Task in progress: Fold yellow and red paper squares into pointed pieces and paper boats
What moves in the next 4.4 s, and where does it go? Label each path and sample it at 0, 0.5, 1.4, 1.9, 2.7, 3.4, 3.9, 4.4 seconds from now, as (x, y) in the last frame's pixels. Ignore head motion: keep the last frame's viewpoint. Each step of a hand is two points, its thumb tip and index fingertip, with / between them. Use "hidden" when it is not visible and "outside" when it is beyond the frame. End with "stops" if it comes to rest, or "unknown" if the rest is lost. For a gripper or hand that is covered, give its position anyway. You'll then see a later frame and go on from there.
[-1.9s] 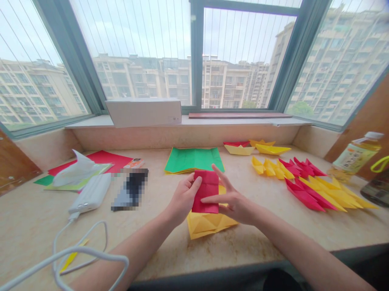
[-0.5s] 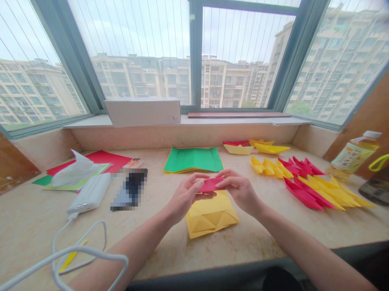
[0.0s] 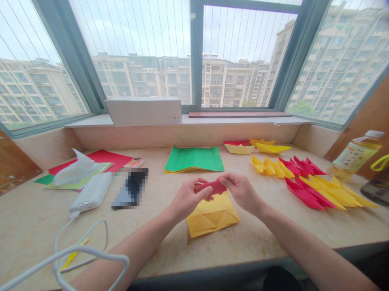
red origami paper sheet: (214, 188) (214, 188) (207, 186) (211, 180) (213, 183) (208, 199) (207, 198) (209, 204)
left hand: (216, 188)/(212, 188) (215, 187)/(216, 200) (213, 187)/(211, 189) (212, 186)/(207, 180) (202, 184)/(203, 178) (209, 186)/(210, 187) (207, 185)/(209, 186) (210, 191)/(214, 192)
right hand: (219, 179)/(217, 185) (219, 182)/(217, 187) (211, 199)/(207, 180) (216, 188)/(212, 169) (226, 174)/(222, 163) (224, 191)/(210, 181) (224, 187)/(213, 178) (215, 196)/(212, 193)

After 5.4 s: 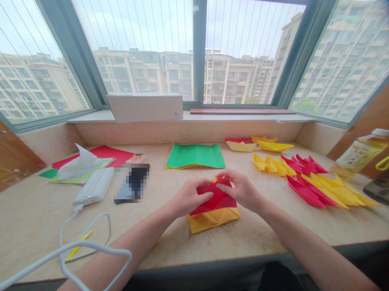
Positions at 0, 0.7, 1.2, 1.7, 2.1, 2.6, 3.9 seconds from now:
red origami paper sheet: (216, 198) (215, 200) (213, 204) (210, 193) (209, 185) stops
left hand: (213, 196)/(218, 188) (214, 196)/(220, 190) (218, 195)/(221, 189) (213, 185)/(210, 179) (208, 177)/(205, 174) (204, 171)/(206, 171) (212, 187)/(212, 181)
right hand: (218, 184)/(216, 179) (219, 181)/(218, 179) (219, 182)/(217, 182) (221, 176)/(220, 169) (222, 174)/(220, 165) (224, 174)/(224, 160) (222, 178)/(217, 168)

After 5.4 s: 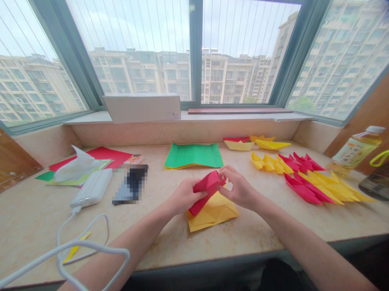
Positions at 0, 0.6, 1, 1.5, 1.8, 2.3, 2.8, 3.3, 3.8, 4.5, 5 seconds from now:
red origami paper sheet: (207, 188) (205, 181) (206, 180) (205, 181) (207, 187) (209, 184) (210, 194) (204, 196) (206, 194) (206, 198) (209, 195)
left hand: (208, 195)/(211, 193) (209, 187)/(209, 189) (211, 182)/(210, 183) (210, 180)/(209, 182) (212, 184)/(209, 189) (213, 181)/(213, 183) (213, 183)/(214, 196) (203, 174)/(210, 178) (200, 172)/(209, 175) (201, 180)/(204, 176) (198, 178)/(201, 167)
right hand: (219, 186)/(218, 183) (221, 182)/(218, 186) (223, 181)/(221, 188) (221, 184)/(216, 176) (214, 182)/(211, 178) (214, 182)/(212, 181) (216, 180)/(219, 178) (219, 186)/(207, 181) (221, 184)/(207, 181) (219, 187)/(205, 185) (220, 182)/(210, 180)

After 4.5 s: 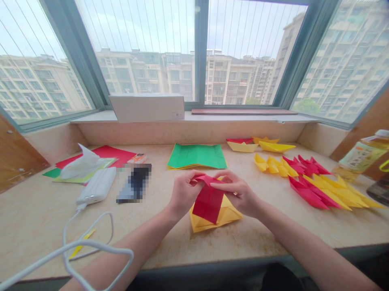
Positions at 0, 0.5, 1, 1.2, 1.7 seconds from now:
red origami paper sheet: (209, 199) (212, 196) (219, 193) (219, 193) (225, 194)
left hand: (204, 181)/(207, 177) (202, 178)/(205, 167) (206, 177)/(211, 168) (206, 172)/(213, 173) (214, 178)/(217, 187)
right hand: (222, 189)/(209, 186) (224, 184)/(214, 181) (227, 180)/(219, 181) (228, 182)/(219, 185) (230, 182)/(226, 188)

